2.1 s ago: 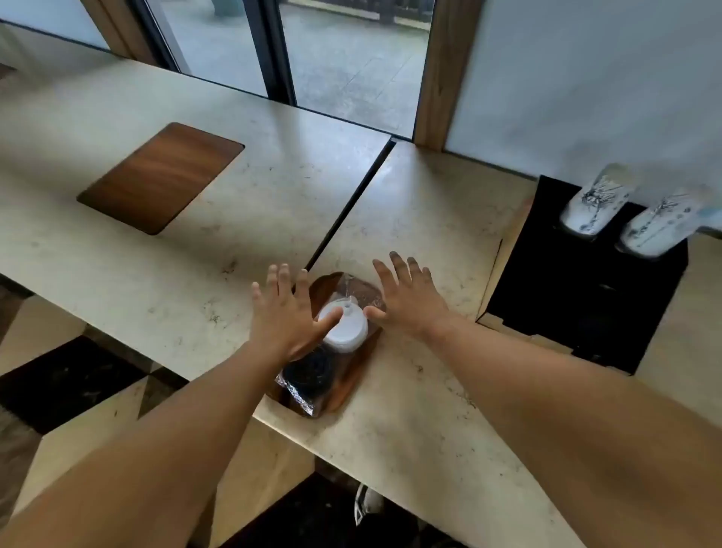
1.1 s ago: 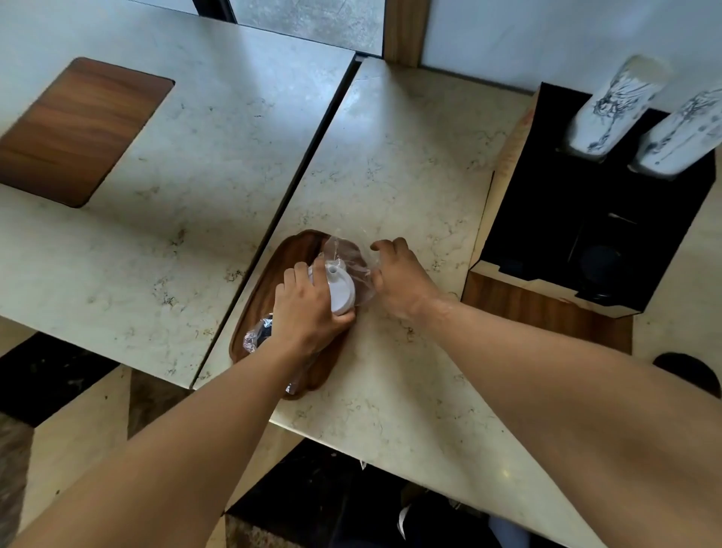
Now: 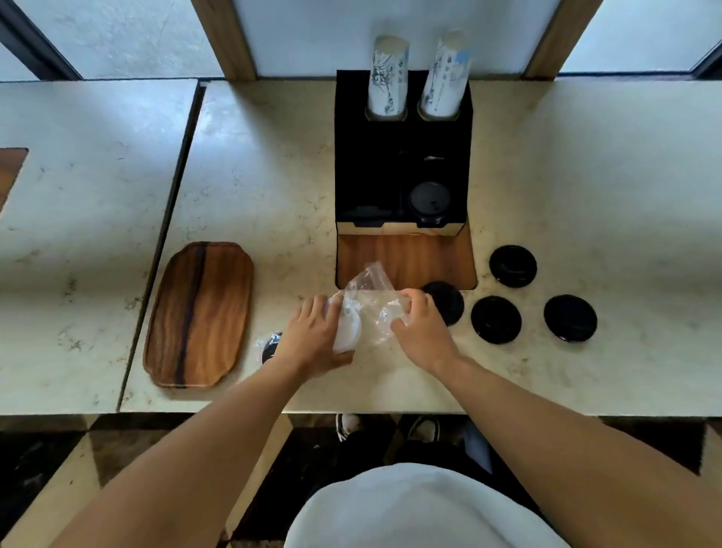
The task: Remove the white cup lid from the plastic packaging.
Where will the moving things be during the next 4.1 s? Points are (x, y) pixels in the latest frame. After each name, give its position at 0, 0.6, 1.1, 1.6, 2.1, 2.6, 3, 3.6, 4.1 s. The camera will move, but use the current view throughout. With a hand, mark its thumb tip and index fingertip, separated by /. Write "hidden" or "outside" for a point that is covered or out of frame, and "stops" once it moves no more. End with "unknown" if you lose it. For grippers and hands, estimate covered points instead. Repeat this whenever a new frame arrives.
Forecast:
clear plastic bag: (347, 318) (359, 341) (364, 339) (353, 343) (349, 345) (355, 342) stops
white cup lid: (340, 325) (345, 343) (350, 343) hidden hidden hidden hidden hidden (342, 345)
left hand: (353, 360)/(337, 299) (357, 374)/(345, 315) (377, 342)/(355, 298) (381, 347)/(372, 305) (378, 352)/(372, 320) (378, 352)/(372, 318) (383, 351)/(375, 313) (388, 350)/(372, 305) (360, 375)/(330, 310)
right hand: (395, 320)/(400, 295) (411, 342)/(410, 332) (411, 338)/(417, 328) (392, 334)/(402, 336) (387, 323)/(405, 338) (425, 314)/(437, 328) (407, 308)/(411, 314) (403, 321)/(406, 316) (409, 318)/(403, 312)

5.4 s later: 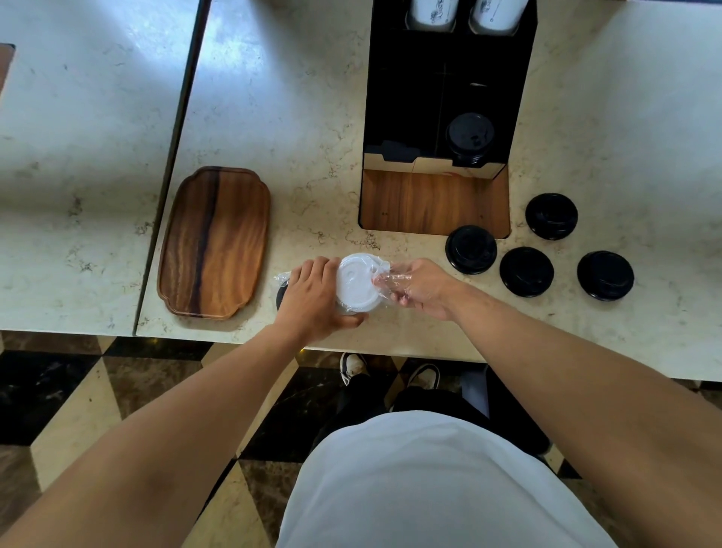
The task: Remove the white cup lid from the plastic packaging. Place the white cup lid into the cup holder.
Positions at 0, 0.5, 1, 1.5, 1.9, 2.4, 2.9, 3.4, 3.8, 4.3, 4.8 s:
clear plastic bag: (359, 285) (362, 287) (373, 288) (381, 281) (379, 277) (377, 249) (378, 215) (380, 207) stops
white cup lid: (362, 282) (393, 283) (433, 277) (486, 232) (412, 218) (406, 176) (405, 115) (393, 125) (390, 131) (390, 132) (392, 119)
black cup lid: (289, 297) (290, 294) (291, 296) (297, 297) (303, 279) (302, 253) (303, 222) (301, 207) stops
left hand: (363, 318)/(336, 265) (356, 317)/(339, 270) (353, 316)/(341, 272) (361, 310)/(343, 270) (361, 305)/(350, 263) (356, 279)/(347, 240) (361, 240)/(347, 204) (359, 228)/(347, 195) stops
right hand: (374, 284)/(374, 283) (408, 286)/(411, 272) (453, 274)/(452, 263) (509, 236)/(498, 240) (433, 216)/(432, 214) (426, 170)/(428, 172) (421, 112)/(430, 117) (405, 120)/(422, 123) (402, 121)/(413, 126) (401, 127)/(411, 127) (425, 99)/(426, 106)

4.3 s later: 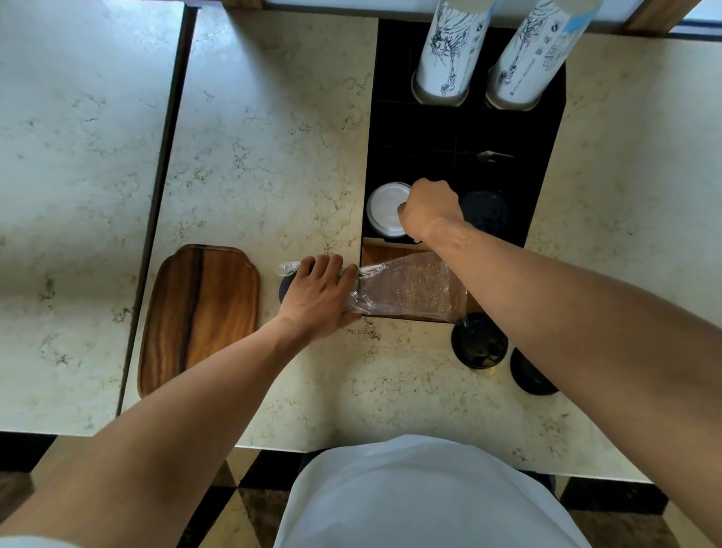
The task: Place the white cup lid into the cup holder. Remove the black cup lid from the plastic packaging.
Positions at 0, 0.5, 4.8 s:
clear plastic bag: (381, 287) (384, 286) (407, 299)
black cup lid: (294, 289) (296, 289) (375, 308)
left hand: (359, 315)/(344, 273) (357, 318)/(345, 274) (366, 339)/(340, 298)
right hand: (404, 204)/(415, 201) (433, 192)/(433, 195) (405, 305)/(410, 284)

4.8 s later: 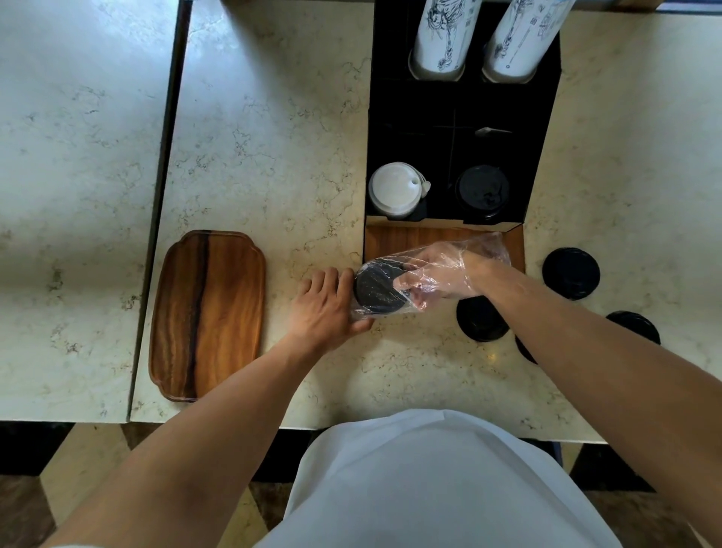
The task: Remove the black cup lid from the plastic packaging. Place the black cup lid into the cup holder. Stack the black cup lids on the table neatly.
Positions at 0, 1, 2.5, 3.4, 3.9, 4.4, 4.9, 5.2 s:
clear plastic bag: (412, 277) (416, 279) (413, 287) (412, 285) (412, 283) (410, 293) (373, 303) (326, 316)
black cup lid: (381, 286) (502, 184) (486, 183) stops
left hand: (373, 317)/(345, 279) (369, 320)/(348, 272) (361, 320)/(347, 274) (361, 321)/(346, 273) (362, 321)/(347, 274) (375, 333)/(339, 281) (348, 344)/(306, 318) (313, 374)/(273, 353)
right hand: (410, 280)/(414, 262) (519, 195)/(515, 199) (512, 166)/(513, 182) (469, 204)/(512, 153) (492, 207)/(517, 183) (405, 311)/(407, 315) (385, 339)/(378, 319) (347, 339)/(344, 320)

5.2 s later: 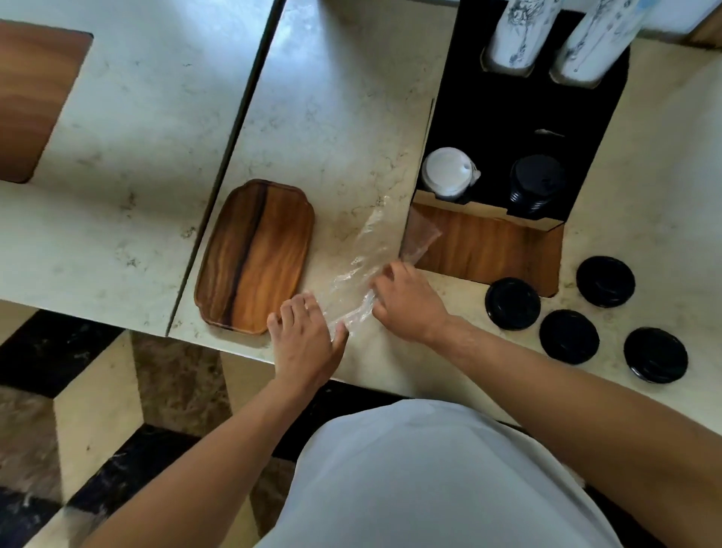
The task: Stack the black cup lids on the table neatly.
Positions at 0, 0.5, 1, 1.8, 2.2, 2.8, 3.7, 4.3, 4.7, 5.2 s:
clear plastic bag: (361, 275) (338, 286) (341, 265) stops
black cup lid: (512, 304) (512, 304) (512, 304) (512, 304) (514, 303) (494, 306) (491, 315) (512, 315) (526, 325) (556, 328)
black cup lid: (569, 336) (569, 336) (569, 336) (569, 336) (569, 336) (569, 336) (566, 327) (525, 313) (539, 324) (560, 326)
left hand: (339, 327)/(305, 301) (324, 336)/(311, 305) (350, 299)/(336, 277) (479, 290)/(469, 267) (467, 285)/(470, 288) (482, 277)/(502, 298) (503, 283)/(521, 306) (529, 282)/(547, 300) (540, 288)/(562, 313) (581, 296)/(590, 316)
right hand: (377, 298)/(376, 283) (357, 291)/(351, 274) (375, 267)/(374, 253) (531, 327)/(559, 299) (518, 330)/(534, 281) (497, 330)/(524, 278) (546, 340)/(593, 302) (516, 330)/(554, 301) (531, 338)/(573, 300) (611, 333)/(638, 321)

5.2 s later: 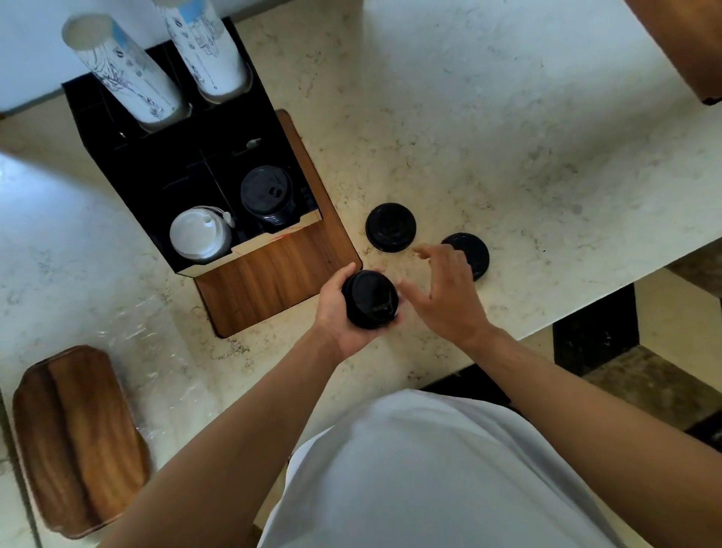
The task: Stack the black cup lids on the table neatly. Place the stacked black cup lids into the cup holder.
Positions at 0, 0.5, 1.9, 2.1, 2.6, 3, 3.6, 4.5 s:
black cup lid: (369, 303) (365, 298) (325, 281) (322, 282) (317, 290) (312, 306) (302, 303) (288, 279)
black cup lid: (370, 298) (368, 293) (323, 276) (320, 278) (315, 287) (310, 305) (298, 302) (283, 277)
black cup lid: (465, 256) (459, 251) (326, 273) (324, 275) (318, 285) (312, 301) (302, 298) (287, 274)
black cup lid: (390, 227) (390, 227) (390, 227) (389, 224) (319, 280) (314, 297) (304, 294) (290, 270)
left hand: (363, 267)/(385, 274) (359, 263)/(383, 273) (316, 246)/(336, 249) (312, 248)/(333, 251) (292, 256)/(333, 259) (287, 270)/(330, 275) (277, 269)/(319, 275) (261, 249)/(305, 247)
right hand: (400, 282)/(419, 252) (434, 265)/(476, 228) (367, 235)/(401, 201) (370, 239)/(403, 203) (311, 307)/(316, 238) (306, 329)/(311, 257) (290, 323)/(305, 264) (281, 304)/(281, 248)

